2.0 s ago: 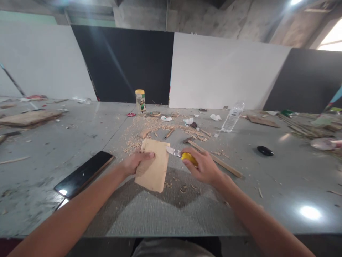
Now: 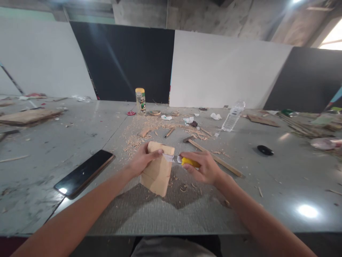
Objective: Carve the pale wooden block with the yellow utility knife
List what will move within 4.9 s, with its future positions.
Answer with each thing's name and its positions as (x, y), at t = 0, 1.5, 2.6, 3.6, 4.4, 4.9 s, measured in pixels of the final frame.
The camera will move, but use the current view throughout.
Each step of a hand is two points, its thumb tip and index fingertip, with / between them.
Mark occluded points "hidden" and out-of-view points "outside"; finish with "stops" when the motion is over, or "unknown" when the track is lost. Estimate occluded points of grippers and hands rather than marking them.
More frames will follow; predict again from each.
pale wooden block: (158, 169) (156, 169) (172, 161) (161, 161) (154, 158) (160, 158)
yellow utility knife: (185, 161) (186, 156) (187, 139) (183, 151) (208, 131) (185, 147)
right hand: (184, 166)/(179, 161) (183, 160)/(183, 154) (178, 140)/(179, 140) (181, 153)/(177, 148) (200, 136)/(200, 131) (183, 150)/(179, 145)

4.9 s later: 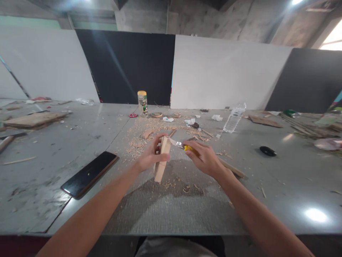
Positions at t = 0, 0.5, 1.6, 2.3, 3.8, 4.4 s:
yellow utility knife: (187, 148) (184, 150) (185, 151) (185, 151) (214, 130) (185, 151)
left hand: (171, 156)/(168, 136) (171, 156)/(168, 137) (167, 164)/(173, 141) (169, 161)/(171, 138) (166, 158)/(168, 138) (172, 158)/(168, 137)
right hand: (185, 151)/(181, 146) (183, 153)/(180, 147) (182, 154)/(177, 147) (183, 154)/(178, 148) (208, 134)/(206, 128) (184, 154)/(180, 149)

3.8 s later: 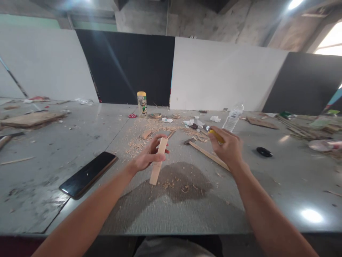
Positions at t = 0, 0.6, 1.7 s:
yellow utility knife: (212, 132) (184, 152) (186, 151)
left hand: (166, 159)/(167, 139) (171, 159)/(168, 138) (173, 159)/(168, 139)
right hand: (207, 136)/(205, 129) (183, 155)/(179, 149) (185, 154)/(181, 149)

